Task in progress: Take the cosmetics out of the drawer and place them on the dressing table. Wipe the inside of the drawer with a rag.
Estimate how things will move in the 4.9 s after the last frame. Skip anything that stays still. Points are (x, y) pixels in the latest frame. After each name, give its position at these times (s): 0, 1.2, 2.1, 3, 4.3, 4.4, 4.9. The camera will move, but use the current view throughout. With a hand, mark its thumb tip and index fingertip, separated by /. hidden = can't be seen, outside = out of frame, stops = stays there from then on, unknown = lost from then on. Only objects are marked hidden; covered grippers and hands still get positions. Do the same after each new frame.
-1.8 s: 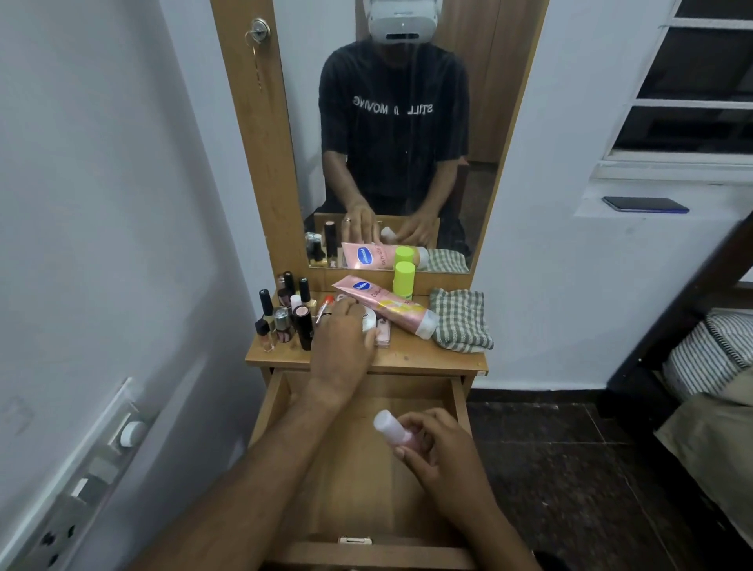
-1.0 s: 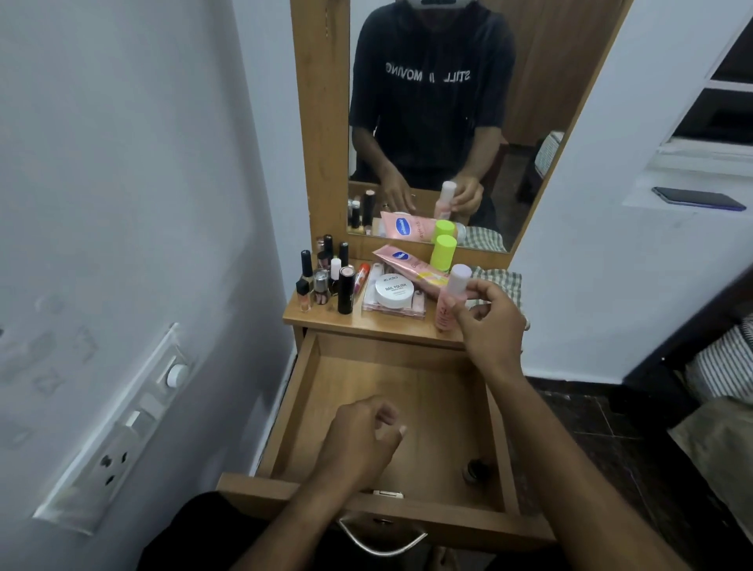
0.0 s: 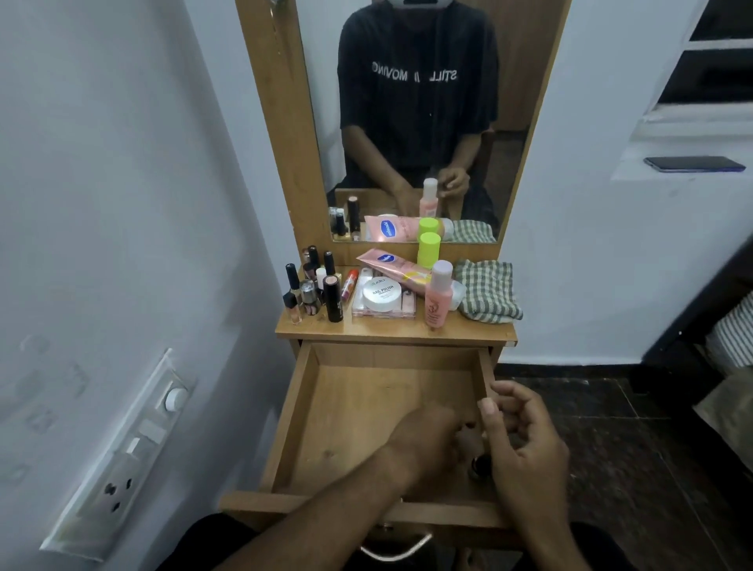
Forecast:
light blue nail polish with black cap: (479, 467) (344, 223) (347, 265) (345, 266) (339, 260) stops
green and white checked rag: (488, 291) (488, 291) (488, 291) (488, 291) (477, 288) (479, 289) (514, 305)
left hand: (459, 444)/(475, 423) (355, 235)/(345, 221) (357, 269)/(340, 259) (353, 273)/(337, 260) (316, 411)/(302, 387) (315, 409)/(301, 382) (299, 414)/(301, 380)
right hand: (485, 404)/(491, 387) (516, 394)/(499, 397) (505, 408)/(490, 391) (473, 412)/(472, 413) (472, 294)/(483, 275) (473, 294)/(488, 277) (523, 302)/(525, 297)

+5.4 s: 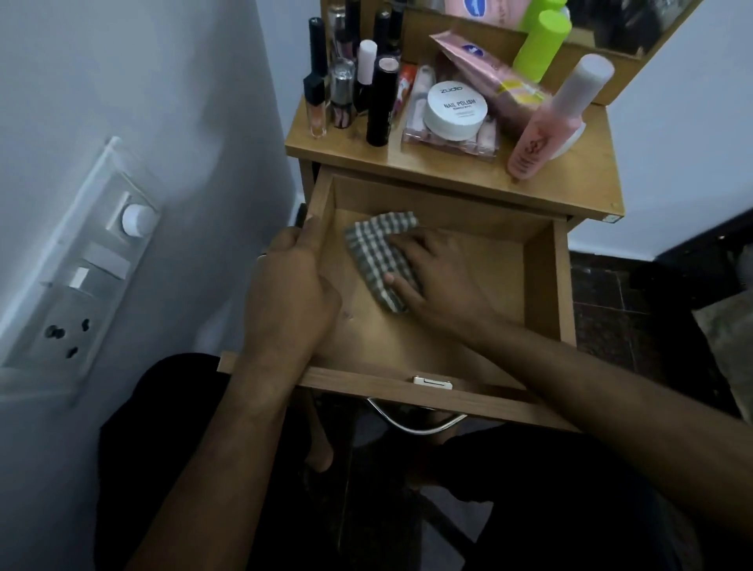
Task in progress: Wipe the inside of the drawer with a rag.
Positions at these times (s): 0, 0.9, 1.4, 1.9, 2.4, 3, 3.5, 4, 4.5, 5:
green and white checked rag: (384, 255) (472, 250) (464, 353) (334, 338) (325, 235) (302, 196) (286, 236) (316, 189) (497, 218) (347, 198)
left hand: (310, 274)/(319, 209) (304, 271)/(307, 205) (303, 267)/(311, 207) (289, 275)/(310, 227) (237, 197)/(284, 202) (256, 207)/(286, 209) (224, 212)/(277, 218) (247, 207)/(290, 217) (269, 212)/(302, 226) (271, 215)/(304, 229)
right hand: (389, 275)/(394, 241) (485, 287)/(471, 247) (487, 381)/(455, 362) (333, 349)/(311, 330) (349, 271)/(333, 223) (330, 231)/(305, 189) (304, 271)/(278, 225) (351, 214)/(343, 173) (512, 243)/(514, 227) (364, 220)/(356, 181)

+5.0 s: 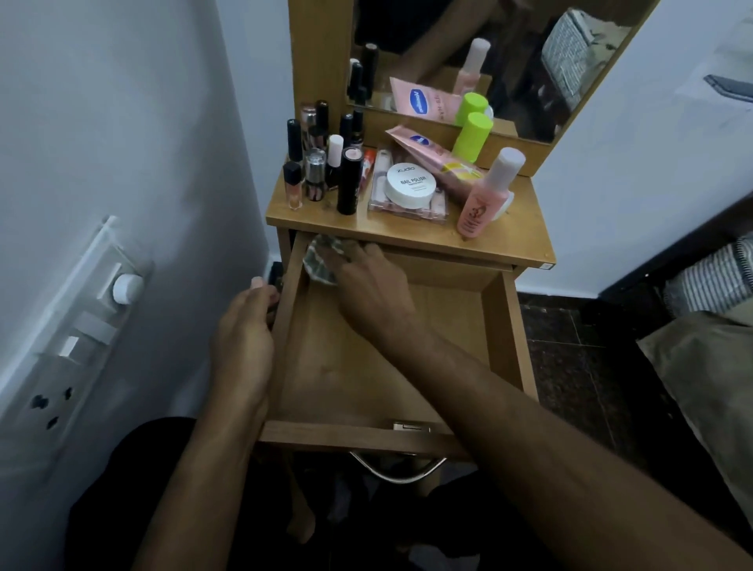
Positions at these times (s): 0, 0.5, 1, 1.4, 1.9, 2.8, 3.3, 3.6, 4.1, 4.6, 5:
green and white checked rag: (324, 259) (467, 285) (546, 395) (518, 351) (421, 420) (359, 411) (312, 407) (311, 360) (420, 407) (326, 396) (364, 351)
left hand: (256, 277)/(285, 288) (263, 278)/(291, 293) (266, 277)/(288, 289) (266, 278)/(286, 292) (271, 280)/(291, 297) (258, 276)/(292, 301) (218, 274)/(279, 289) (213, 275)/(274, 286) (218, 274)/(273, 287) (224, 272)/(277, 286) (223, 271)/(276, 285)
right hand: (339, 277)/(330, 243) (479, 304)/(474, 264) (583, 422)/(542, 382) (532, 355)/(508, 339) (413, 389)/(384, 396) (350, 403)/(324, 390) (301, 405)/(297, 388) (311, 332)/(315, 328) (415, 386)/(395, 402) (324, 409)/(329, 399) (368, 369)/(351, 342)

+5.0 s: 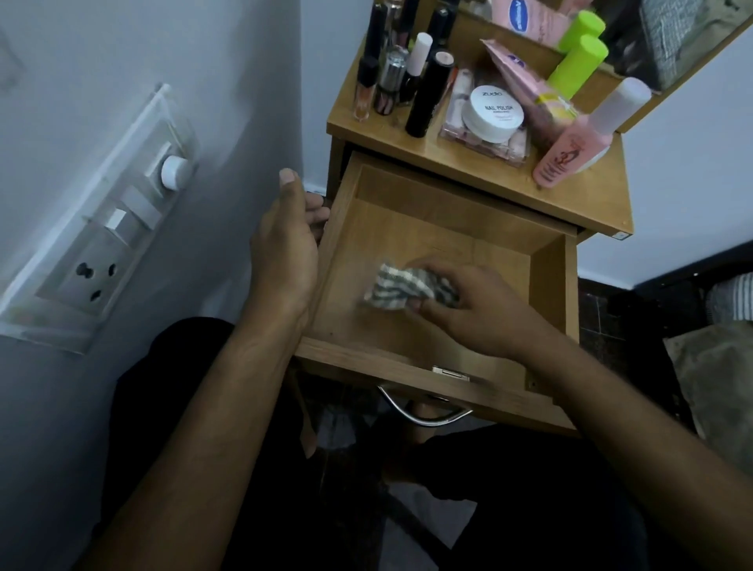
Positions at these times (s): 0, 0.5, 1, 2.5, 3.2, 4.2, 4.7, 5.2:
green and white checked rag: (408, 287) (343, 307) (377, 230) (333, 319) (521, 374) (403, 297) (486, 252) (463, 392)
left hand: (281, 169)/(329, 200) (283, 170)/(329, 200) (287, 171)/(327, 196) (290, 173)/(328, 198) (288, 175)/(328, 202) (246, 178)/(321, 202) (249, 175)/(321, 200) (253, 175)/(323, 203)
right hand: (410, 306)/(396, 277) (363, 332)/(343, 296) (401, 240)/(381, 213) (334, 327)/(340, 322) (535, 388)/(512, 382) (453, 290)/(422, 260) (522, 184)/(516, 144) (476, 362)/(469, 318)

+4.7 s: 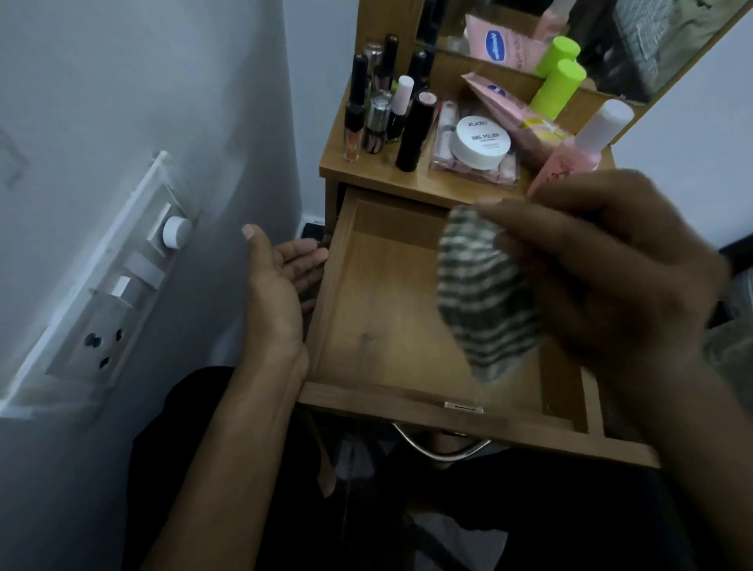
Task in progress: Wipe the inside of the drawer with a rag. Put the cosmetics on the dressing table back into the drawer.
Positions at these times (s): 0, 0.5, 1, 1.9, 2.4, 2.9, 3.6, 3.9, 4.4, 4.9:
green and white checked rag: (485, 294) (480, 433) (616, 433) outside (628, 172) (610, 159) (617, 165) stops
peach nail polish with black cap: (353, 133) (353, 133) (353, 133) (353, 133) (353, 133) (353, 133) (353, 133) (344, 138) (382, 206) (366, 222)
left hand: (246, 228)/(319, 243) (251, 229)/(321, 246) (251, 228)/(321, 245) (268, 227)/(327, 248) (269, 230)/(324, 254) (288, 236)/(326, 252) (374, 138)/(340, 106) (376, 137)/(363, 123) (397, 213)/(390, 201) (375, 230)/(363, 218)
right hand: (513, 224)/(503, 188) (488, 402)/(477, 354) (631, 416)/(604, 395) outside/(712, 220) (639, 158)/(632, 164) (611, 150)/(635, 139) (617, 121)/(638, 80) (540, 211)/(541, 187) (455, 139)/(480, 95) (428, 140)/(456, 95)

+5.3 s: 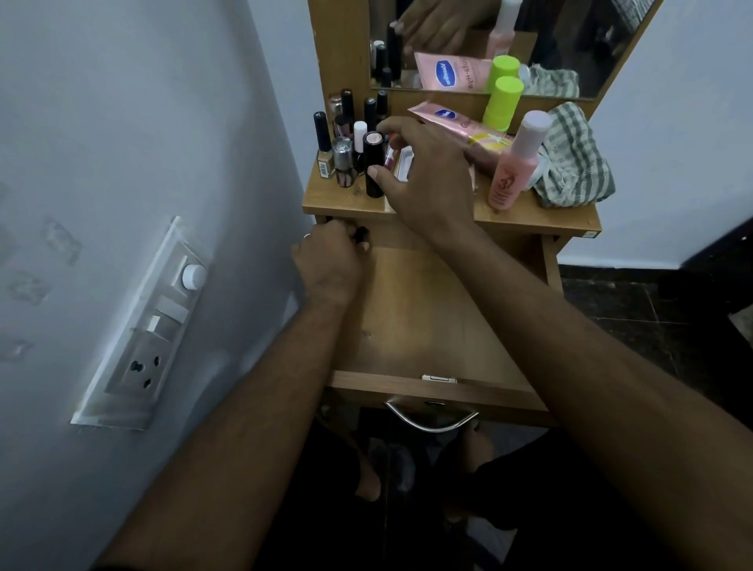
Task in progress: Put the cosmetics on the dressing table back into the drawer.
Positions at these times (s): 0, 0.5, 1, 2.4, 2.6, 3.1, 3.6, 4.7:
peach nail polish with black cap: (359, 237) (355, 246) (359, 245) (374, 265) (381, 268) (381, 260) (374, 252) (365, 236)
black lipstick tube with pink top: (374, 165) (373, 160) (397, 257) (348, 247) (348, 244) (349, 243) (349, 243) (324, 237)
left hand: (364, 237)/(355, 237) (358, 247)/(351, 245) (351, 241)/(343, 230) (355, 251)/(346, 226) (357, 250)/(348, 229) (359, 247)/(347, 226) (356, 246)/(342, 219) (339, 212)/(337, 221)
right hand: (371, 167)/(383, 125) (371, 160)/(385, 132) (395, 261)/(401, 235) (377, 271)/(380, 256) (385, 269)/(389, 263) (379, 270)/(373, 251) (371, 262)/(373, 240) (375, 207)/(388, 212)

